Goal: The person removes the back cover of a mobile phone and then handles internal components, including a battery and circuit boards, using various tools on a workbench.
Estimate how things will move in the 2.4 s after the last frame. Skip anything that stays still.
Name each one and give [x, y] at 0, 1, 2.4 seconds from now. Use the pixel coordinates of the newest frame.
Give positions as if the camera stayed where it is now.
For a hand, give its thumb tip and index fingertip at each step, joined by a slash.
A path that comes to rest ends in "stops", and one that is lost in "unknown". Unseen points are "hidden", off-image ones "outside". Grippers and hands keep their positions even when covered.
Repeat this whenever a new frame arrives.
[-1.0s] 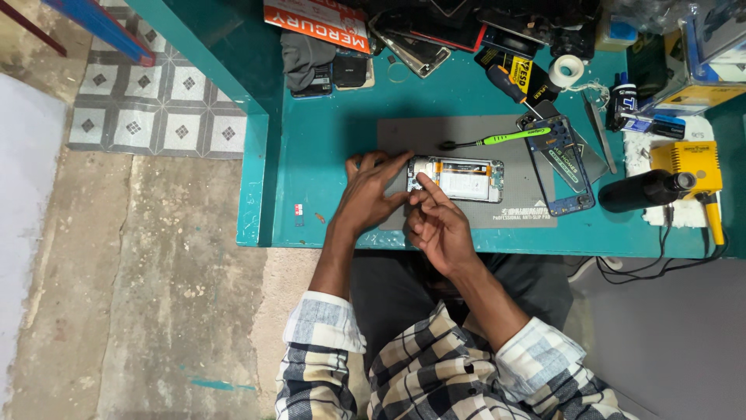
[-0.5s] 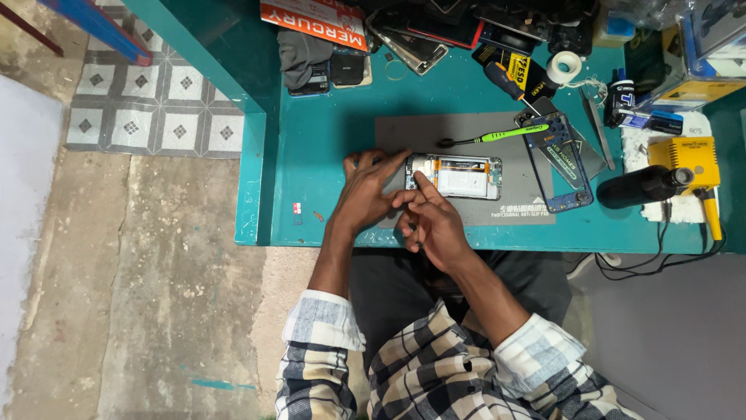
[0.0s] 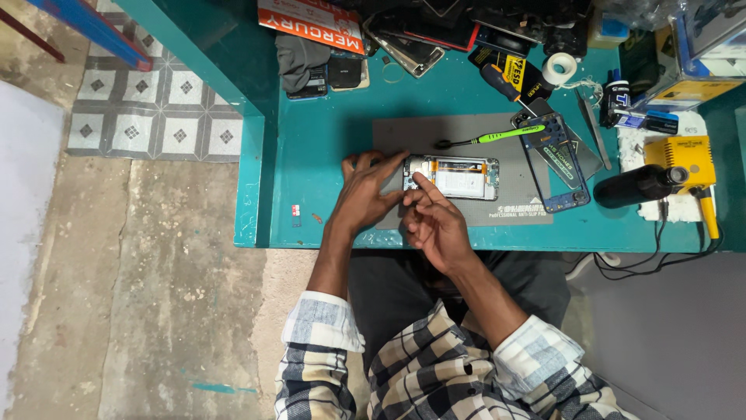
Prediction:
left hand: [406, 197]/[407, 152] [407, 183]/[407, 156] [401, 175]/[397, 164]
right hand: [423, 207]/[414, 175] [436, 201]/[421, 171] [476, 140]/[475, 131]

